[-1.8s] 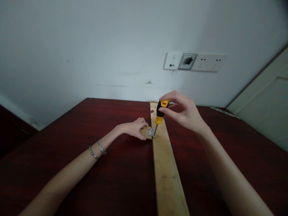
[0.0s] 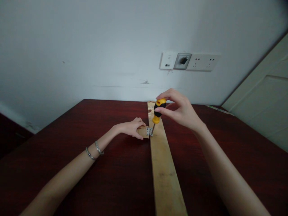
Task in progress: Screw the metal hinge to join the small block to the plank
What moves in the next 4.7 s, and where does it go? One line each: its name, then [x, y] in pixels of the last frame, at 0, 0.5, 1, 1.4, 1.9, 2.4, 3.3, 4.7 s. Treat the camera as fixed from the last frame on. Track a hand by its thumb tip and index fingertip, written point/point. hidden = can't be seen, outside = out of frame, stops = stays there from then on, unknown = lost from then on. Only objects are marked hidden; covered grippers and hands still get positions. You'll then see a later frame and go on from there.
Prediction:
right hand: [157, 110]/[157, 102] [158, 109]/[156, 98] [157, 111]/[157, 99] [157, 112]/[154, 96] [159, 112]/[154, 98] [159, 113]/[153, 99] [156, 114]/[154, 99] [156, 111]/[154, 95]

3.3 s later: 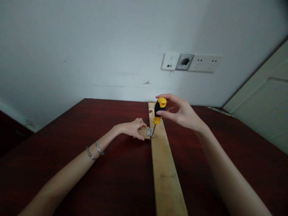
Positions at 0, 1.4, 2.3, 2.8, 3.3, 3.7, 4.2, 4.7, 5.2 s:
yellow and black screwdriver: [158, 118] [158, 116] [158, 118] [157, 117] [158, 119] [158, 118] [159, 118] [174, 115] [178, 124]
right hand: [158, 114]/[156, 100] [159, 112]/[157, 96] [154, 115]/[157, 102] [159, 111]/[155, 99] [156, 117]/[158, 106] [152, 115]/[159, 106] [152, 110]/[162, 107] [169, 97]/[172, 97] [171, 113]/[176, 112]

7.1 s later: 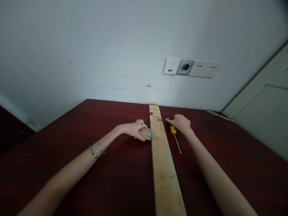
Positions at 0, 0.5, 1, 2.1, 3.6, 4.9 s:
long wooden plank: [162, 159] [162, 159] [162, 160] [164, 155] [163, 154] [162, 153]
left hand: [145, 142]/[148, 130] [144, 143]/[148, 130] [144, 142]/[147, 131] [145, 142]/[148, 129] [148, 127]/[147, 128] [146, 121]/[145, 126]
right hand: [166, 119]/[174, 120] [163, 133]/[171, 130] [152, 151]/[166, 141] [156, 151]/[168, 137] [156, 153]/[167, 138] [155, 153]/[169, 136]

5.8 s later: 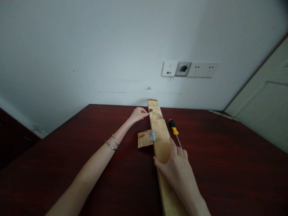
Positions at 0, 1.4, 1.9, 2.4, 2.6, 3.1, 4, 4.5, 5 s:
yellow and black screwdriver: [175, 131] [176, 131] [182, 127] [173, 84] [160, 88] [156, 104] [157, 107] stops
left hand: [150, 114]/[148, 115] [190, 119]/[188, 118] [192, 114]/[189, 115] [173, 67]/[171, 65] [159, 72]/[161, 68] [158, 93]/[159, 85] [160, 97]/[163, 89] stops

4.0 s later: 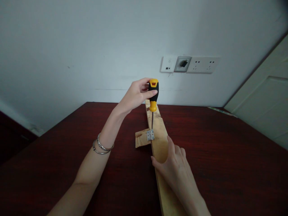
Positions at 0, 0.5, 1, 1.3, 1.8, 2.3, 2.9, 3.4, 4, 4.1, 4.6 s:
left hand: [158, 93]/[160, 84] [159, 94]/[162, 85] [158, 95]/[162, 85] [159, 95]/[162, 85] [159, 94]/[162, 85] [159, 95]/[162, 85] [159, 95]/[162, 86] [159, 94]/[162, 86] [159, 95]/[162, 87] [159, 95]/[162, 86] [162, 96]/[165, 88]

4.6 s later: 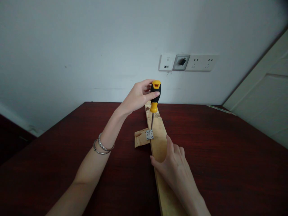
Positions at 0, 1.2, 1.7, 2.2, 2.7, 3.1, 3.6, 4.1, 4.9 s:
yellow and black screwdriver: [154, 105] [161, 107] [161, 106] [164, 107] [163, 107] [161, 107] [160, 107] [164, 110] [163, 109]
left hand: [160, 95]/[163, 87] [171, 104]/[168, 91] [177, 102]/[169, 95] [176, 98]/[177, 92] [178, 102]/[172, 93] [170, 98]/[171, 93] [177, 100]/[169, 95] [174, 107]/[172, 96] [175, 105]/[171, 91]

